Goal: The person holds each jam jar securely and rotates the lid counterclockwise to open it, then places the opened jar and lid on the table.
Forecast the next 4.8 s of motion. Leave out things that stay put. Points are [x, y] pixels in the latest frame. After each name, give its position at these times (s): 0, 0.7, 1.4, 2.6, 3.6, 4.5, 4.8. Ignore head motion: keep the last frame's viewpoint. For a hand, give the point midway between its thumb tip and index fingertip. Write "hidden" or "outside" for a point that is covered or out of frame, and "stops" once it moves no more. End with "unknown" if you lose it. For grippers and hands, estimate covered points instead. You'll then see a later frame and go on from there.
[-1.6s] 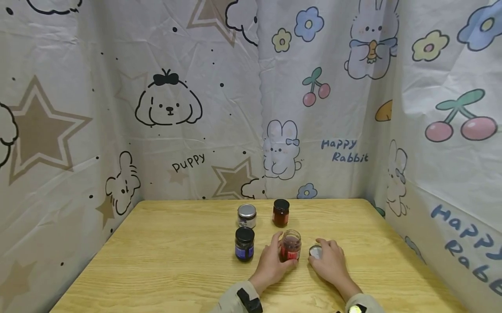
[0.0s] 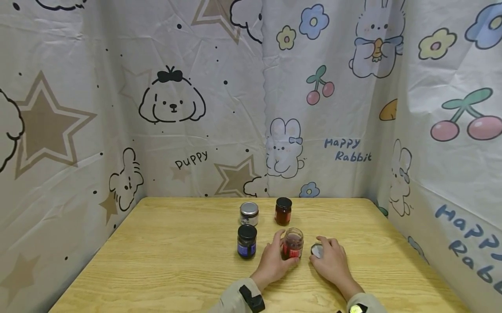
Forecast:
right hand: [313, 242] [312, 242] [312, 241] [312, 237] [313, 229] [311, 221] [311, 219]

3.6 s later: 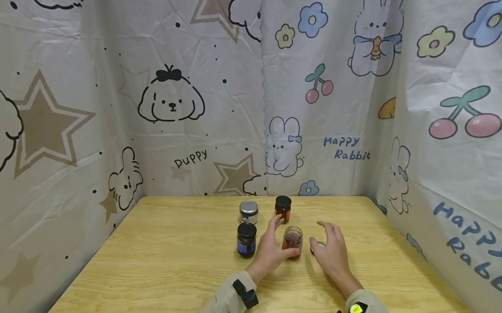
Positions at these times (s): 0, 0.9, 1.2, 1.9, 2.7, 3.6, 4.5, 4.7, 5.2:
left hand: [288, 228] [280, 216] [277, 210] [252, 199] [243, 220] [247, 235] [249, 241] stops
right hand: [312, 227] [310, 219] [310, 217] [299, 214] [286, 208] [271, 214] stops

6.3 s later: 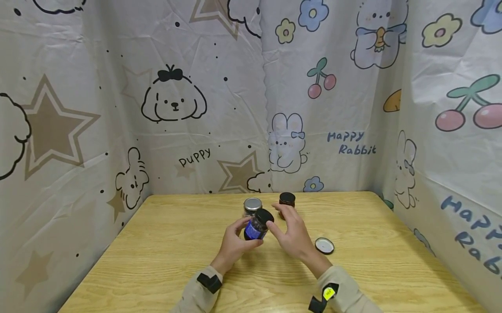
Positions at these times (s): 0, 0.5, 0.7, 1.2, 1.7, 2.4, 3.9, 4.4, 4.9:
right hand: [269, 211] [267, 213] [266, 216] [265, 217] stops

